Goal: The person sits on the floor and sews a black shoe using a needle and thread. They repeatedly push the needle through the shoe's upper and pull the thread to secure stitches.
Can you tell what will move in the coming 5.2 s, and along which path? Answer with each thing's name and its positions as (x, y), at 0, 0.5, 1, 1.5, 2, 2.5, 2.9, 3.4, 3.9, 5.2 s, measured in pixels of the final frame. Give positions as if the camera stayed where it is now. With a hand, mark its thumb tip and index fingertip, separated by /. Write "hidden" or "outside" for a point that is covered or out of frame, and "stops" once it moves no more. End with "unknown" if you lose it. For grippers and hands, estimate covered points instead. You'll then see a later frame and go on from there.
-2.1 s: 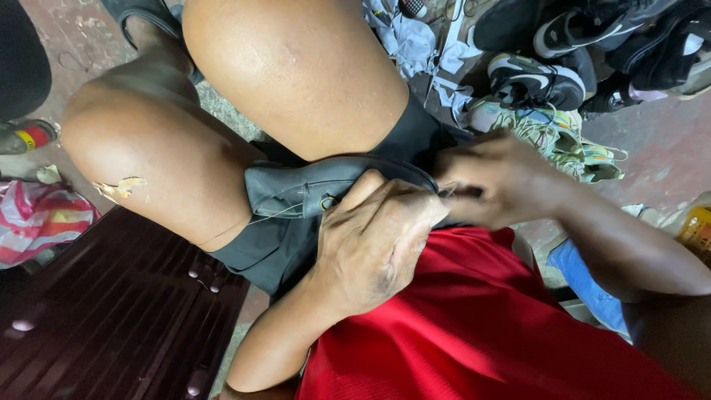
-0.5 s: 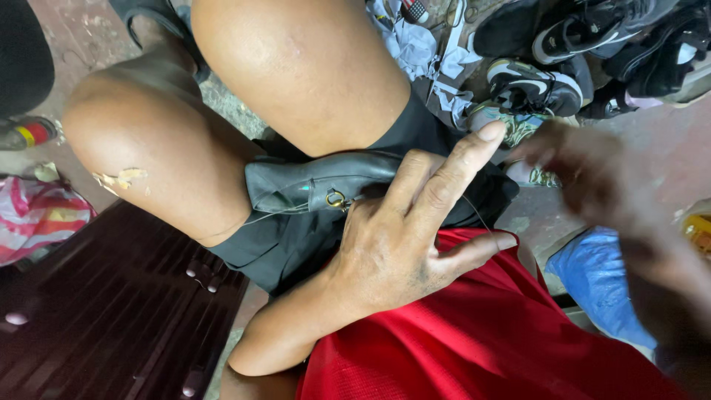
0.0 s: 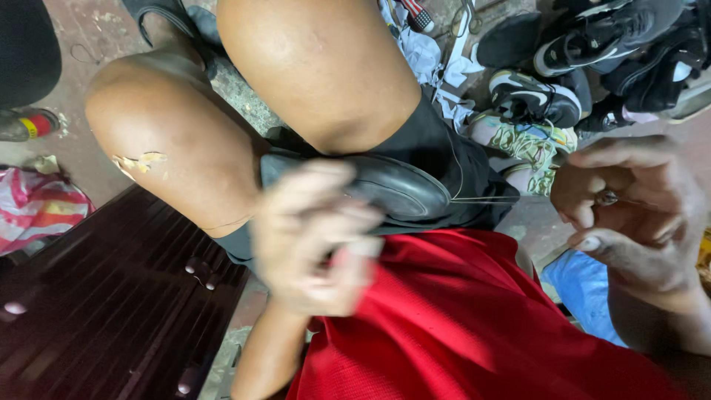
black leather loafer with gold buckle: (372, 187) (336, 178) (331, 192) (352, 187) (373, 181) (348, 180) (342, 183) (364, 187) (364, 187) (274, 245)
brass-handled stitching needle (awl): (605, 198) (488, 163) (477, 141) (483, 158) (464, 142) (431, 125) (416, 120) (451, 54) (473, 109) (348, 231)
thin pale sewing thread: (483, 200) (277, 228) (344, 218) (334, 220) (327, 227) (342, 229) (331, 232) (320, 224) (313, 203) (284, 217)
left hand: (372, 222)/(366, 195) (154, 268)/(163, 301) (267, 261)/(235, 245) (301, 231)/(277, 270) (267, 245)/(279, 254) (315, 229)/(298, 258) (293, 235)/(275, 266) (302, 227)/(280, 263) (368, 231)/(260, 181) (225, 286)/(259, 174)
right hand: (560, 233)/(577, 153) (437, 192)/(457, 128) (432, 169)/(451, 114) (454, 205)/(453, 87) (426, 199)/(419, 117) (386, 166)/(387, 128) (387, 173)/(381, 130) (443, 67)/(445, 102) (485, 60)/(468, 102) (314, 221)/(271, 211)

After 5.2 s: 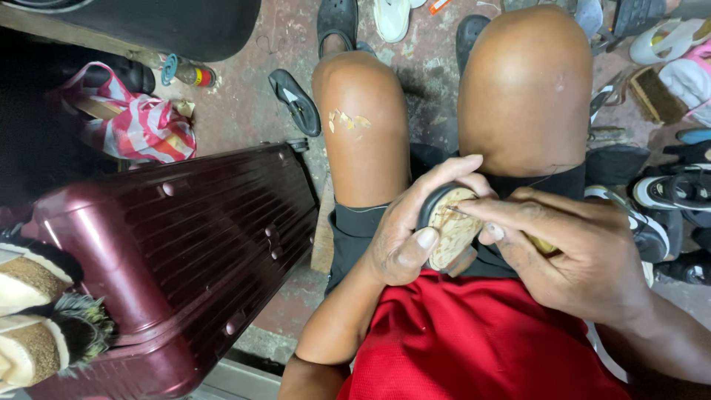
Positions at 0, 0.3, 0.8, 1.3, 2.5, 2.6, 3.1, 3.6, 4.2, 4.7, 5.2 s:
black leather loafer with gold buckle: (450, 228) (460, 221) (540, 243) (560, 257) (561, 260) (569, 259) (512, 248) (496, 223) (475, 207) (471, 210) (474, 202)
brass-handled stitching needle (awl): (533, 239) (553, 249) (587, 262) hidden hidden hidden (601, 265) (602, 247) hidden hidden (605, 223)
thin pale sewing thread: (533, 180) (533, 180) (533, 180) (533, 180) (533, 180) (533, 180) (533, 180) (396, 210) (430, 184) (418, 182) (420, 177)
left hand: (431, 235)/(468, 167) (461, 240)/(476, 166) (552, 258)/(568, 186) (570, 281)/(596, 223) (572, 274)/(595, 219) (579, 268)/(603, 214) (465, 264)/(459, 246) (461, 235)/(456, 231) (484, 245)/(489, 216) (490, 256)/(480, 254) (493, 236)/(495, 234)
right hand: (492, 222)/(471, 198) (512, 234)/(492, 208) (613, 278)/(576, 242) (629, 285)/(593, 247) (628, 280)/(574, 241) (631, 291)/(579, 238) (615, 273)/(603, 257) (618, 263)/(607, 246) (594, 235)/(579, 227) (600, 232)/(586, 226) (581, 219)/(587, 227)

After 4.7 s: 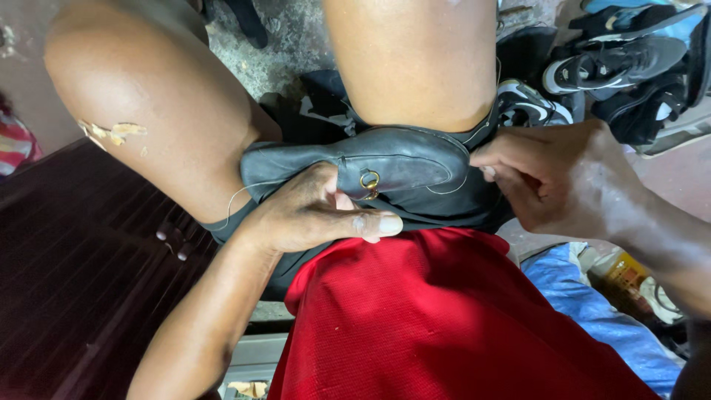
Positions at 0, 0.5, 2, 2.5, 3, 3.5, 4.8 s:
black leather loafer with gold buckle: (361, 167) (354, 163) (304, 171) (311, 150) (310, 145) (331, 158) (360, 166)
brass-handled stitching needle (awl): hidden (500, 158) hidden hidden hidden hidden (517, 144)
thin pale sewing thread: (250, 187) (253, 190) (308, 199) (266, 204) (267, 210) (327, 204) (466, 125)
left hand: (384, 230)/(380, 218) (378, 213)/(385, 202) (243, 232)/(228, 235) (173, 240)/(161, 245) (197, 242)/(134, 224) (271, 246)/(262, 236) (347, 221)/(354, 196)
right hand: (499, 163)/(484, 160) (477, 156)/(483, 165) (370, 199)/(330, 179) (364, 165)/(354, 175) (361, 185)/(343, 179) (404, 189)/(358, 194) (378, 239)/(379, 226)

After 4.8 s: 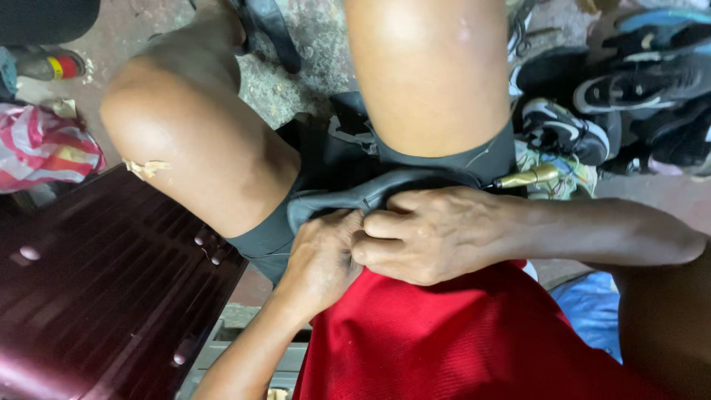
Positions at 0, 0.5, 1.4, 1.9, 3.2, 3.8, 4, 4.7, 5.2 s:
black leather loafer with gold buckle: (378, 191) (398, 198) (405, 198) (397, 201) (391, 206) (395, 204) (392, 205) (391, 201) (385, 201)
brass-handled stitching needle (awl): (527, 177) (541, 204) (500, 198) (485, 205) (483, 206) (483, 212) (483, 211) (502, 202) (499, 202)
thin pale sewing thread: (483, 153) (475, 160) (474, 162) (474, 163) (465, 166) (463, 165) (462, 166) (460, 164) (449, 165)
left hand: (364, 241)/(372, 218) (380, 219)/(391, 209) (402, 223)/(409, 228) (394, 226)/(403, 226) (381, 234)/(401, 226) (390, 231)/(405, 229) (380, 232)/(397, 232) (365, 221)/(380, 222) (363, 215)/(369, 227)
right hand: (391, 260)/(393, 248) (532, 223)/(512, 190) (521, 212)/(510, 197) (514, 219)/(493, 193) (509, 227)/(494, 193) (497, 219)/(490, 202) (499, 224)/(492, 199) (485, 223)/(533, 203) (485, 220)/(525, 194)

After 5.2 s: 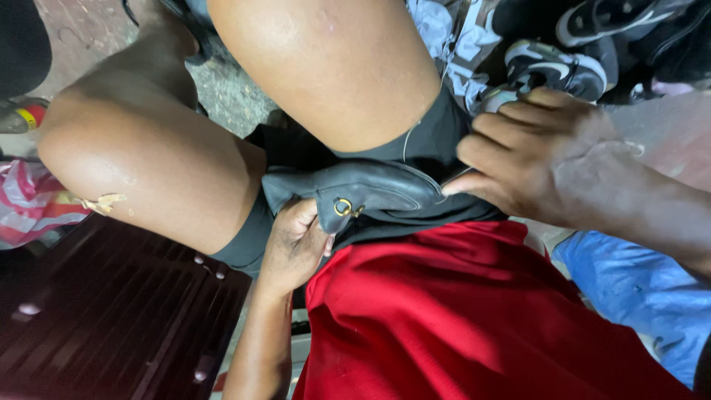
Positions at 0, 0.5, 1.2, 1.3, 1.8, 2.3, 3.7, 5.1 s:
black leather loafer with gold buckle: (353, 191) (352, 187) (374, 195) (371, 191) (363, 188) (371, 193) (372, 208) (367, 223)
brass-handled stitching needle (awl): (460, 174) (458, 179) (481, 209) (484, 206) (505, 204) hidden (550, 230) (474, 168)
thin pale sewing thread: (407, 142) (406, 135) (467, 186) (476, 186) (306, 235) (301, 233) (462, 232) (323, 276)
left hand: (333, 211)/(342, 222) (328, 206)/(341, 211) (456, 237)/(451, 229) (466, 221)/(470, 210) (439, 238)/(449, 191) (494, 254)/(517, 182) (345, 246)/(319, 208) (218, 317)/(194, 312)
right hand: (450, 196)/(488, 160) (460, 191)/(501, 172) (492, 227)/(518, 189) (494, 215)/(509, 187) (465, 231)/(472, 216) (499, 241)/(508, 221) (496, 272)/(517, 192) (437, 182)/(431, 156)

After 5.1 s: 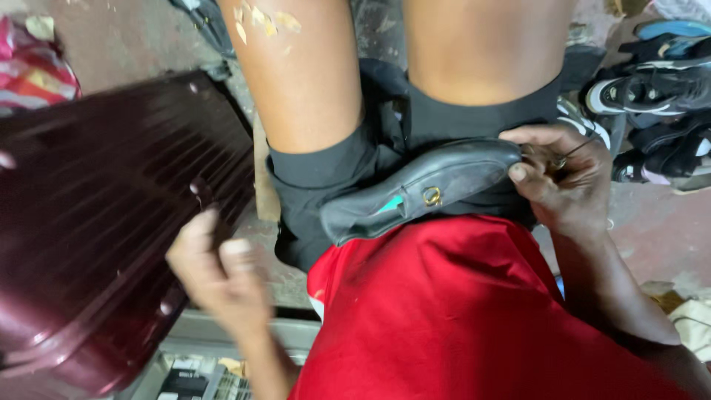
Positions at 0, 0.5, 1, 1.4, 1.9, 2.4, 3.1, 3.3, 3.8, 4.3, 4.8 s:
black leather loafer with gold buckle: (428, 189) (426, 197) (424, 191) (438, 183) (446, 185) (426, 179) (426, 179) (426, 179) (477, 173) (430, 205) (388, 182)
brass-handled stitching needle (awl): (555, 163) (547, 177) (542, 185) (548, 184) (551, 180) (590, 195) (533, 78) (547, 88) (571, 126) (620, 126) (552, 187)
thin pale sewing thread: (361, 231) (395, 224) (398, 221) (398, 207) (387, 202) (514, 135) (379, 194) (368, 203) (519, 145) (499, 170) (486, 109)
left hand: (238, 240)/(214, 227) (378, 219)/(386, 207) (383, 210)/(378, 211) (385, 196)/(360, 224) (362, 196)/(348, 222) (400, 201)/(393, 199) (371, 197)/(333, 219) (366, 202)/(333, 222) (534, 218)/(502, 122) (485, 232)/(487, 163) (376, 235)/(407, 160)
right hand: (512, 168)/(513, 142) (506, 176)/(505, 157) (490, 197)/(501, 166) (498, 202)/(506, 152) (514, 213)/(523, 150) (553, 187)/(550, 190) (549, 76)/(545, 110) (545, 74)/(548, 104) (593, 90)/(576, 109) (665, 99)/(606, 93) (503, 174)/(487, 145)

